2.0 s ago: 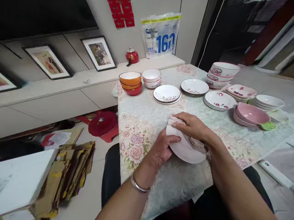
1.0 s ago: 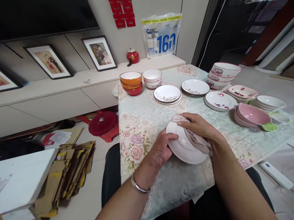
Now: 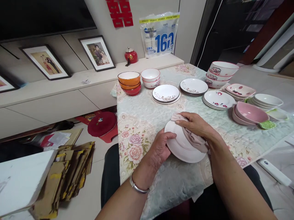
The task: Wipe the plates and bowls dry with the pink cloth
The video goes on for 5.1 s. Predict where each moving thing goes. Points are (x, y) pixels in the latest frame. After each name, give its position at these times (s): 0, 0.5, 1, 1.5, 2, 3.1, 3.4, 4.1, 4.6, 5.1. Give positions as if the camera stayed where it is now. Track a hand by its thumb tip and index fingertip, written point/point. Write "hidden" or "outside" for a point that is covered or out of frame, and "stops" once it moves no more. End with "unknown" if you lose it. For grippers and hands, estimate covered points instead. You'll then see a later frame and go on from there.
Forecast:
white floral plate with dark rim: (185, 142) (185, 142) (185, 142) (184, 143) (186, 139) (186, 139) (186, 138) (182, 133) (184, 133) (179, 131)
pink cloth: (192, 135) (191, 135) (191, 135) (187, 142) (196, 137) (190, 144) (198, 136) (186, 141) (188, 140) (190, 131)
left hand: (178, 136)/(179, 126) (178, 136)/(178, 127) (177, 136)/(178, 126) (180, 138)/(178, 125) (184, 139)/(181, 123) (186, 141)/(182, 126) (185, 139)/(181, 122) (183, 134)/(178, 120) (183, 135)/(178, 120) (180, 135)/(172, 116)
right hand: (177, 121)/(178, 123) (177, 121)/(178, 124) (176, 121)/(177, 123) (168, 122)/(171, 126) (183, 113)/(188, 121) (172, 123)/(164, 120) (185, 113)/(181, 113) (174, 118)/(166, 116) (175, 116)/(168, 112) (181, 120)/(179, 115)

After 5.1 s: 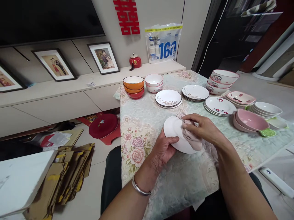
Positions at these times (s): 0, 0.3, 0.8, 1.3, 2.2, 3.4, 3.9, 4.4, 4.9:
white floral plate with dark rim: (181, 135) (180, 133) (180, 133) (179, 134) (182, 134) (183, 135) (195, 135) (201, 139) (180, 135)
pink cloth: (192, 136) (184, 136) (182, 134) (176, 137) (189, 138) (196, 131) (210, 123) (211, 116) (188, 136)
left hand: (182, 139)/(174, 120) (181, 141)/(173, 119) (178, 137)/(174, 120) (166, 125)/(175, 126) (181, 139)/(172, 120) (172, 126)/(177, 127) (184, 136)/(181, 131) (184, 144)/(188, 132) (175, 138)/(171, 123)
right hand: (183, 124)/(181, 119) (177, 124)/(172, 117) (177, 121)/(175, 114) (173, 142)/(167, 143) (179, 120)/(176, 114) (192, 111)/(190, 113) (215, 109)/(208, 114) (213, 106)/(206, 115) (180, 122)/(178, 117)

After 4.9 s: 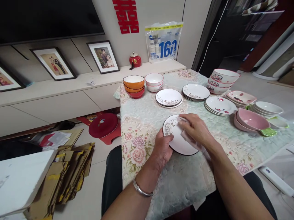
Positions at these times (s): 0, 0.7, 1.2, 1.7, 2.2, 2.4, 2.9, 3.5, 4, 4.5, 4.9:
pink cloth: (189, 136) (169, 132) (168, 127) (183, 133) (185, 134) (192, 137) (187, 150) (184, 148) (192, 137) (189, 137) (186, 153)
left hand: (177, 138)/(172, 123) (177, 145)/(175, 129) (178, 146)/(176, 126) (177, 146)/(175, 123) (177, 147)/(174, 122) (177, 146)/(173, 121) (172, 128)/(178, 126) (168, 124)/(178, 124) (172, 127)/(171, 123) (175, 132)/(171, 125) (172, 129)/(172, 123)
right hand: (182, 122)/(179, 116) (171, 129)/(165, 127) (172, 126)/(168, 123) (181, 123)/(178, 118) (183, 122)/(180, 120) (193, 123)/(192, 123) (178, 142)/(173, 141) (174, 135)/(170, 133) (186, 124)/(184, 123) (185, 123)/(184, 122) (177, 138)/(178, 138)

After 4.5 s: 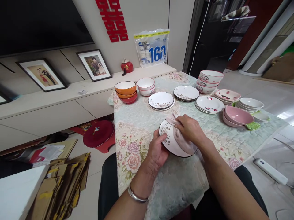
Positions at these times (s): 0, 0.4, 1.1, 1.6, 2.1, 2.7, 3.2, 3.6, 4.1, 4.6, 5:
white floral plate with dark rim: (178, 137) (173, 133) (173, 133) (166, 126) (173, 118) (186, 104) (188, 94) (187, 92) stops
pink cloth: (182, 137) (180, 154) (185, 128) (184, 121) stops
left hand: (168, 134)/(164, 127) (165, 131)/(164, 125) (164, 133)/(161, 126) (158, 129)/(156, 123) (157, 125)/(163, 121) (172, 133)/(170, 127) (174, 132)/(173, 127) stops
right hand: (177, 124)/(176, 124) (171, 140)/(171, 139) (188, 118)/(188, 116) (177, 117)/(174, 119) (181, 116)/(180, 114) (192, 104)/(194, 106) (193, 95)/(197, 95) (194, 94)/(195, 94) (195, 95)/(195, 95) (193, 97)/(194, 96) (191, 96)/(194, 94)

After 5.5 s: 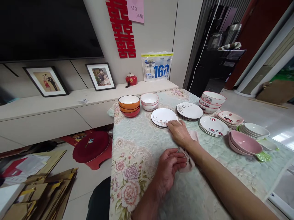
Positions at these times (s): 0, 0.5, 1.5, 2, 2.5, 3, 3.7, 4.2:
white floral plate with dark rim: (164, 117) (165, 118) (166, 139) (167, 148) (175, 153) (176, 154) (181, 159) (182, 159)
pink cloth: (189, 153) (189, 153) (189, 153) (191, 148) (180, 144) (172, 139) (177, 142) (167, 150)
left hand: (180, 158)/(179, 152) (179, 156)/(179, 150) (159, 141)/(164, 134) (165, 159)/(160, 138) (171, 162)/(169, 141) (172, 165)/(172, 146) (174, 168)/(174, 148) (176, 169)/(174, 151)
right hand: (171, 129)/(167, 126) (169, 128)/(168, 130) (174, 151)/(167, 150) (188, 154)/(184, 145) (181, 141)/(178, 139) (174, 140)/(171, 135) (181, 142)/(177, 137) (171, 152)/(165, 146)

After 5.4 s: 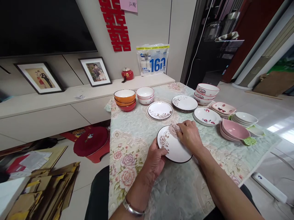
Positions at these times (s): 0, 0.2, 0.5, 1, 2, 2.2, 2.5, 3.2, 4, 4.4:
white floral plate with dark rim: (175, 144) (177, 146) (177, 147) (179, 151) (178, 148) (179, 148) (180, 150) (181, 152) (180, 148) (179, 150)
pink cloth: (174, 130) (161, 136) (172, 129) (168, 135) (170, 131) (159, 139) (172, 132) (172, 134) (159, 141) (165, 137)
left hand: (169, 153)/(166, 134) (170, 154)/(169, 139) (169, 155)/(169, 136) (170, 155)/(170, 137) (169, 155)/(170, 137) (169, 155)/(169, 141) (170, 155)/(170, 136) (171, 156)/(173, 138) (173, 157)/(173, 145) (172, 158)/(173, 143)
right hand: (178, 130)/(176, 127) (166, 140)/(159, 135) (176, 131)/(172, 125) (170, 135)/(165, 128) (174, 133)/(169, 125) (166, 140)/(158, 132) (175, 130)/(172, 124) (174, 133)/(169, 126) (163, 140)/(157, 133) (167, 136)/(163, 129)

